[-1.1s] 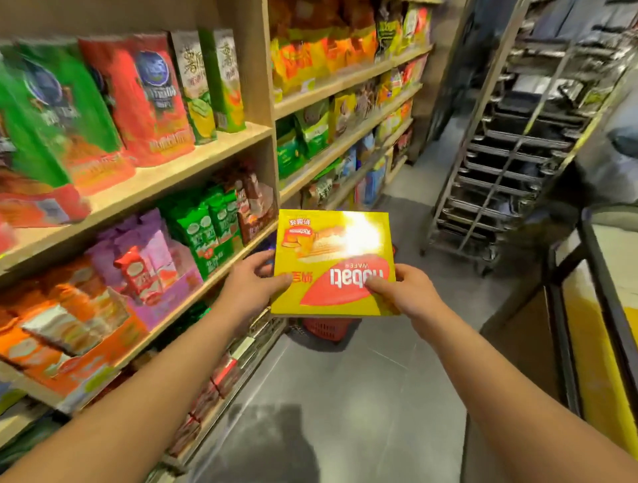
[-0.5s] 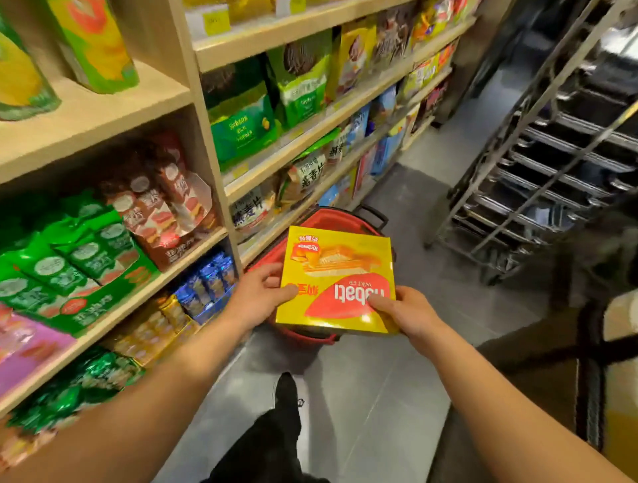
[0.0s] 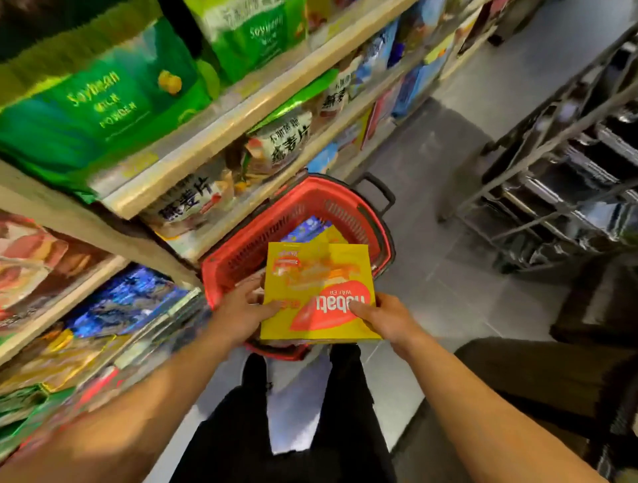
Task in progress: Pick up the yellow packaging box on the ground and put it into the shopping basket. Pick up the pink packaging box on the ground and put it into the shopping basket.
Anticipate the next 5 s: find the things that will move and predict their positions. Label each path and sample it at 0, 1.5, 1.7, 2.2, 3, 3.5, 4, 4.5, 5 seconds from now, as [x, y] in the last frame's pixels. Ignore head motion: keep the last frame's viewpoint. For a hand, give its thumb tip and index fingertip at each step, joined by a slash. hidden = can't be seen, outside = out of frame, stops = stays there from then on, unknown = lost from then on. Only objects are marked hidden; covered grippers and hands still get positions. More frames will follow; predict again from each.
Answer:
yellow Nabati wafer box: [319, 292] [334, 254] stops
left hand: [284, 307]/[277, 283] [320, 291]/[305, 282] [310, 359]/[281, 350] outside outside outside unknown
right hand: [348, 305]/[351, 299] [343, 281]/[331, 261] [327, 335]/[309, 311] outside outside outside unknown

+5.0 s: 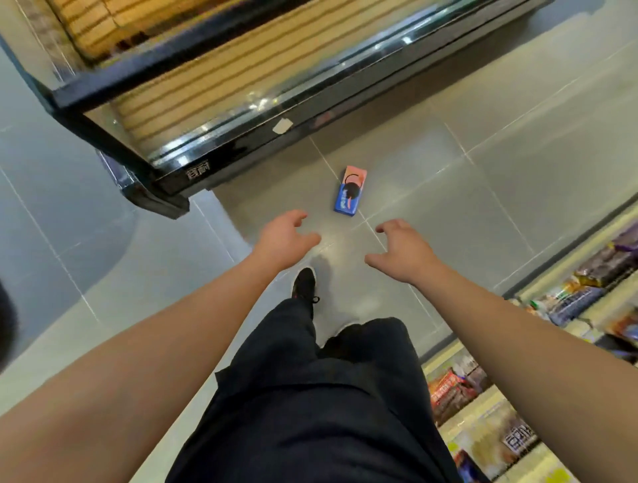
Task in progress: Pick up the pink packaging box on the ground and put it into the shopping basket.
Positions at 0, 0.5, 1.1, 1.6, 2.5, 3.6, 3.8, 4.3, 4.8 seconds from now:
pink and blue Oreo box: [350, 190] [350, 190] [350, 190] [350, 189] [375, 217] outside outside outside outside
left hand: [318, 235]/[304, 212] [371, 196]/[347, 191] [377, 207]/[361, 211] [355, 205]/[346, 211] [385, 243]/[382, 253] outside outside outside outside
right hand: [367, 257]/[379, 228] [421, 184]/[409, 166] [391, 189]/[382, 177] [362, 178]/[360, 163] [392, 193]/[382, 175] outside outside outside outside

